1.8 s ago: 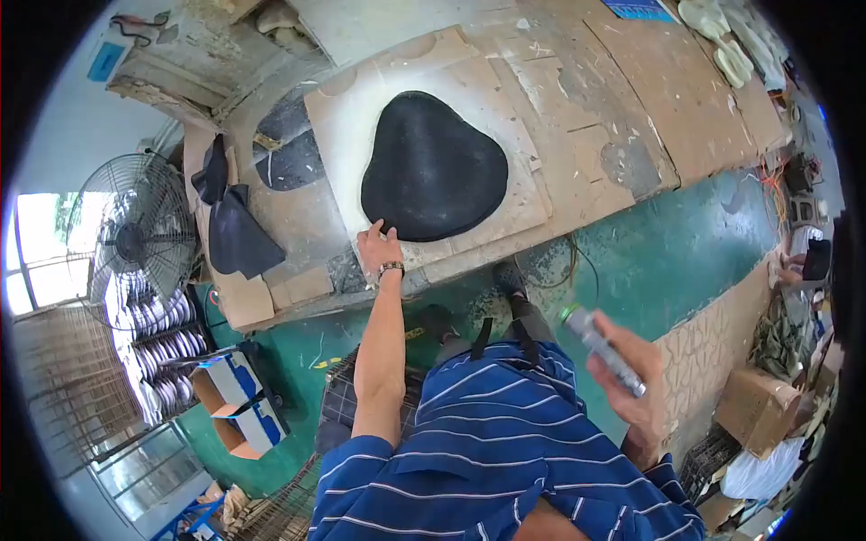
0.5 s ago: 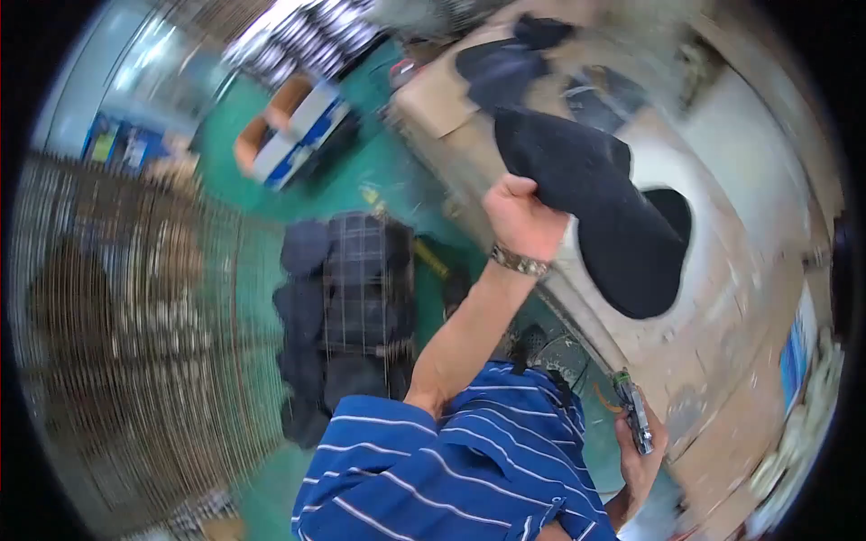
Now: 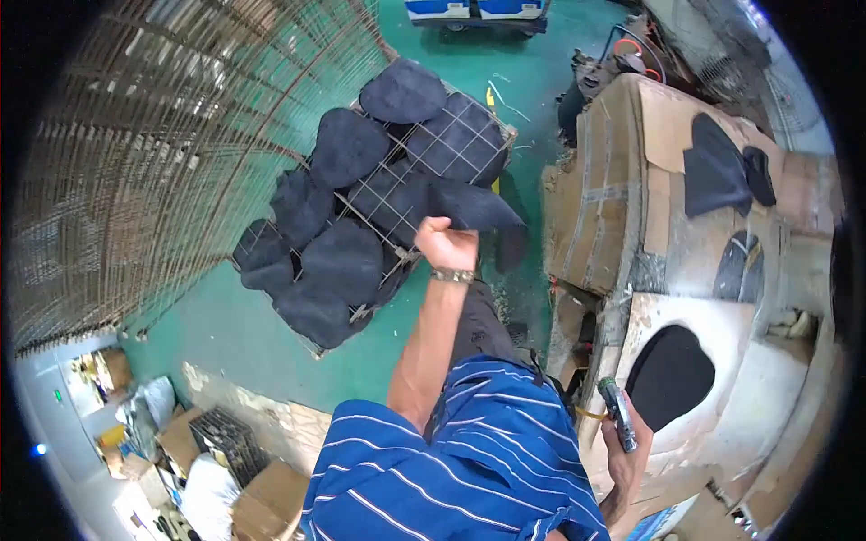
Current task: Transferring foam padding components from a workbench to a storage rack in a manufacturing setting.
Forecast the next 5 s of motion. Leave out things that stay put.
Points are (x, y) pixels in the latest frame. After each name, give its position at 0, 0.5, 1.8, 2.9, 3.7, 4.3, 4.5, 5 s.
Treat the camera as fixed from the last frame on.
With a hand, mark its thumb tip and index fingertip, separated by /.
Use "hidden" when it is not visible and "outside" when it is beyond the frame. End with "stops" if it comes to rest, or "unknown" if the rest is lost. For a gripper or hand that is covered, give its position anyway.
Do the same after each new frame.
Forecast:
metal spray gun with green nozzle: (617, 414) (583, 333) (595, 509) (627, 498) (602, 518) (575, 530) (581, 509) (568, 519)
black saddle-shaped pad: (476, 214) (393, 191) hidden hidden hidden hidden hidden hidden
left hand: (440, 219)/(442, 194) (397, 231)/(393, 220) (519, 251)/(518, 245) (539, 244)/(537, 240) (556, 258)/(556, 253) (640, 309)/(649, 305) (649, 309)/(657, 304) (653, 318)/(658, 314)
right hand: (609, 420)/(622, 394) (574, 343)/(582, 323) (585, 505)/(613, 508) (619, 495)/(639, 498) (590, 518)/(623, 518) (563, 524)/(592, 529) (566, 506)/(600, 504) (560, 513)/(581, 518)

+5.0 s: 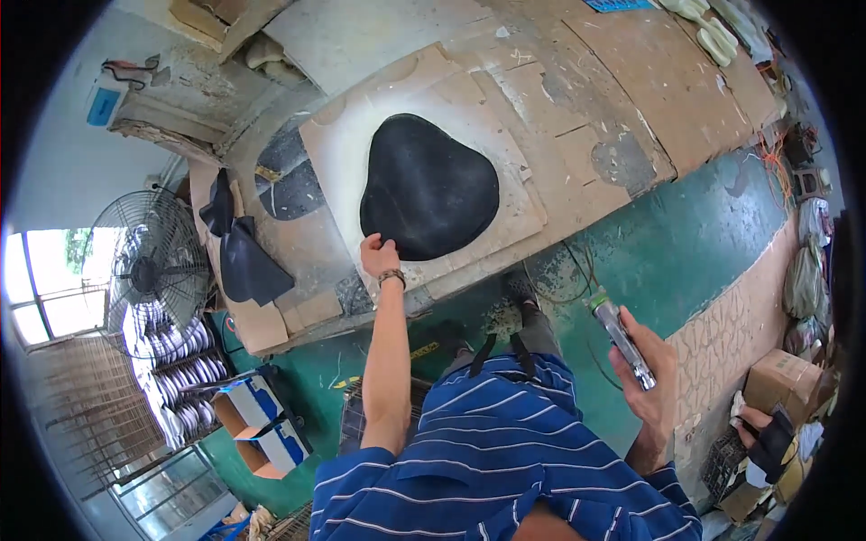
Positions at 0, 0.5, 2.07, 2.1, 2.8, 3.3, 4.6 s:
metal spray gun with green nozzle: (621, 341) (597, 325) (382, 423) (381, 423) (358, 452) (396, 415) (565, 323)
black saddle-shaped pad: (426, 189) (380, 124) (371, 428) (373, 420) stops
wire grid shelf: hidden hidden hidden hidden outside outside (333, 448)
left hand: (389, 239)/(383, 236) (316, 156)/(310, 132) (391, 457)/(396, 450) (396, 456)/(404, 449) outside (389, 502)/(376, 521) (419, 381)/(418, 374)
right hand: (611, 361)/(619, 313) (591, 344)/(590, 297) (388, 432)/(377, 413) (387, 432)/(376, 414) (367, 459)/(353, 451) (408, 418)/(384, 410) (565, 338)/(561, 285)

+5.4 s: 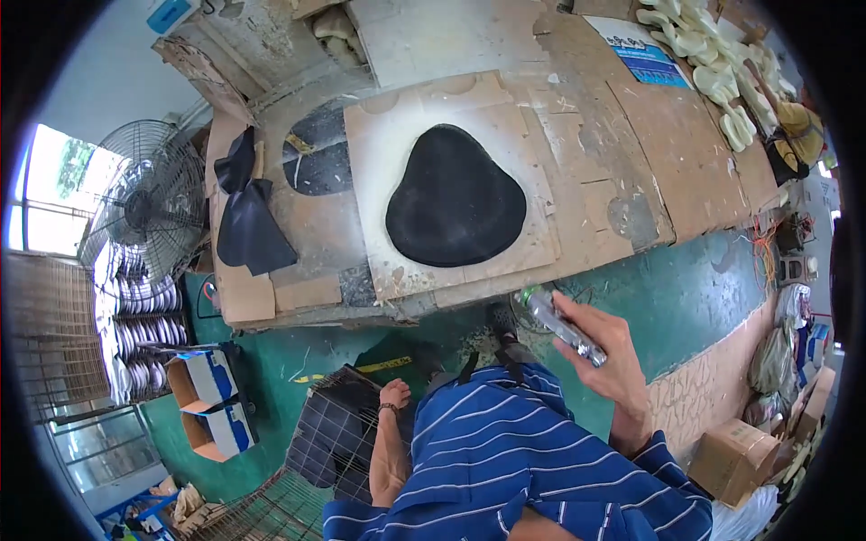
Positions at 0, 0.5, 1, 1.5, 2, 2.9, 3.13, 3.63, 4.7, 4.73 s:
metal spray gun with green nozzle: (562, 327) (597, 319) (600, 365) (596, 356) (618, 355) (551, 333) (515, 355) (390, 422) (439, 404) (454, 400)
black saddle-shaped pad: (455, 200) (455, 200) (455, 200) (455, 200) (448, 199) (321, 273) (331, 371) (298, 445) (306, 457) (306, 457)
left hand: (403, 382)/(402, 377) (400, 382)/(400, 377) (407, 352)/(406, 346) (403, 250)/(393, 241) (401, 235)/(397, 238) (294, 331)/(277, 298) (330, 427)/(316, 411) (300, 466)/(297, 462) (395, 399)/(391, 394) (393, 400)/(390, 396)
right hand: (560, 347)/(556, 297) (593, 336)/(597, 288) (599, 383)/(596, 330) (587, 373)/(599, 325) (610, 367)/(620, 325) (554, 349)/(541, 312) (523, 368)/(496, 341) (397, 433)/(381, 410) (445, 419)/(426, 387) (455, 414)/(438, 379)

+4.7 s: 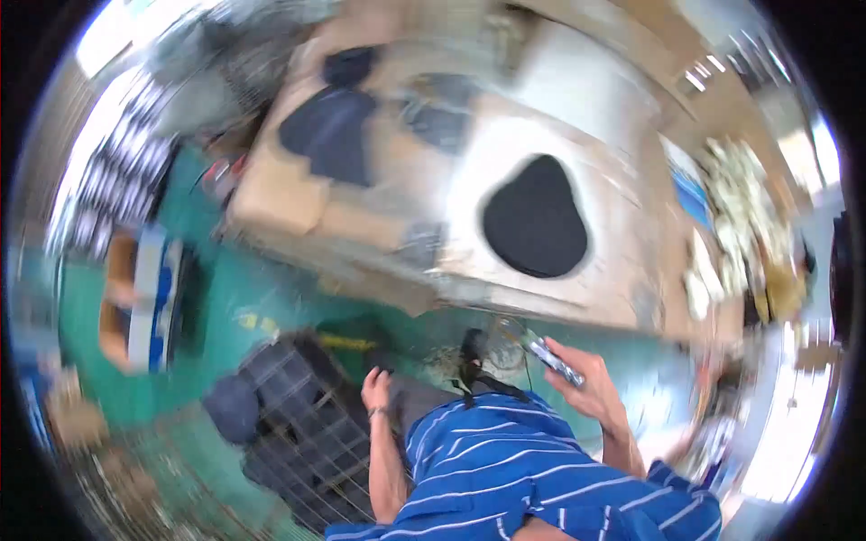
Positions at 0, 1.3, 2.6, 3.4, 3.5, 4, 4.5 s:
metal spray gun with green nozzle: (555, 361) (646, 359) (650, 363) (644, 365) (646, 362) (665, 364) (668, 366)
left hand: (380, 374)/(373, 369) (380, 369)/(382, 368) (399, 350)/(397, 347) (464, 240)/(459, 229) (466, 236)/(459, 225) (472, 227)/(467, 222) (500, 210)/(499, 207)
right hand: (548, 375)/(546, 339) (639, 366)/(650, 333) (644, 373)/(656, 336) (635, 379)/(651, 340) (637, 379)/(654, 337) (656, 370)/(667, 343) (657, 375)/(673, 344)

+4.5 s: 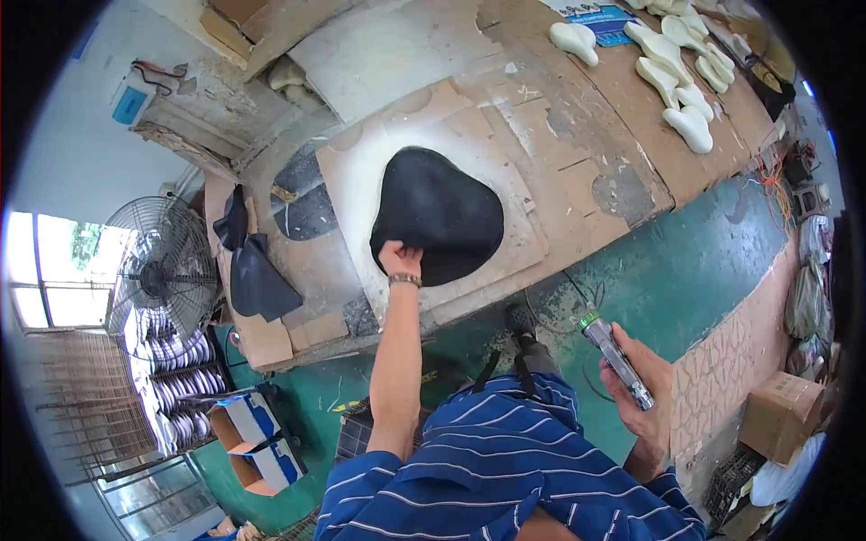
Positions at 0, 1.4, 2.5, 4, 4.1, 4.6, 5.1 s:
metal spray gun with green nozzle: (616, 361) (387, 463) (399, 466) (502, 395) (542, 369) (565, 326) (570, 337)
black saddle-shaped pad: (436, 216) outside (374, 533) (397, 513) (397, 513) hidden hidden
left hand: (400, 241)/(397, 237) (397, 539)/(386, 535) (400, 539)/(401, 539) (446, 434)/(435, 430) (449, 429)/(440, 424) (422, 404)/(415, 399) (424, 410)/(421, 403)
right hand: (603, 379)/(613, 326) (398, 472)/(378, 457) (406, 473)/(392, 459) (502, 414)/(490, 381) (533, 387)/(528, 348) (561, 347)/(557, 296) (569, 365)/(565, 312)

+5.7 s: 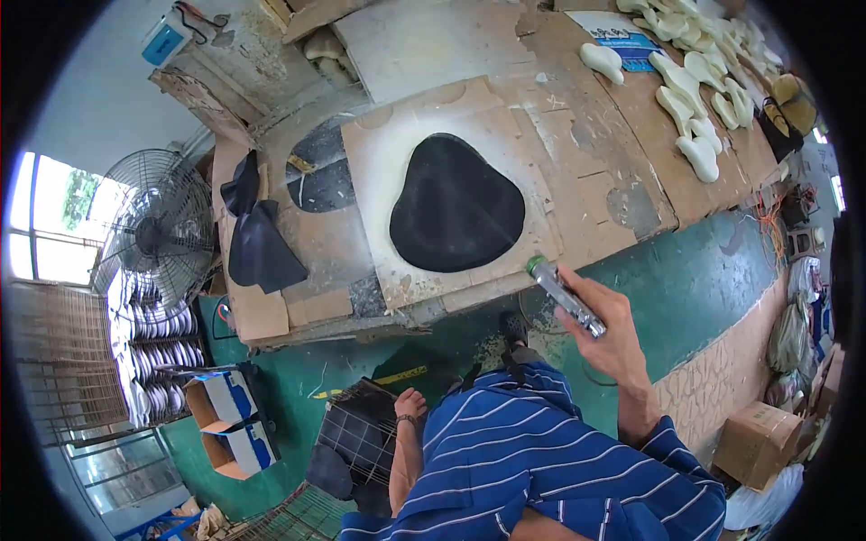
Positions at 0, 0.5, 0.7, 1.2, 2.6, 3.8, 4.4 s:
metal spray gun with green nozzle: (567, 298) (596, 298) (592, 309) (616, 328) (636, 361) (549, 380) (418, 489)
black saddle-shaped pad: (455, 207) (455, 207) (455, 207) (455, 207) (466, 204) (369, 475) outside
left hand: (418, 391)/(414, 386) (420, 399)/(420, 393) (420, 389)/(418, 383) (424, 395)/(423, 389) (417, 250)/(408, 242) (392, 492)/(375, 474) outside
right hand: (561, 319)/(561, 271) (588, 317)/(594, 270) (586, 323)/(591, 275) (607, 351)/(610, 303) (627, 379)/(637, 336) (554, 395)/(526, 372) (431, 495)/(408, 484)

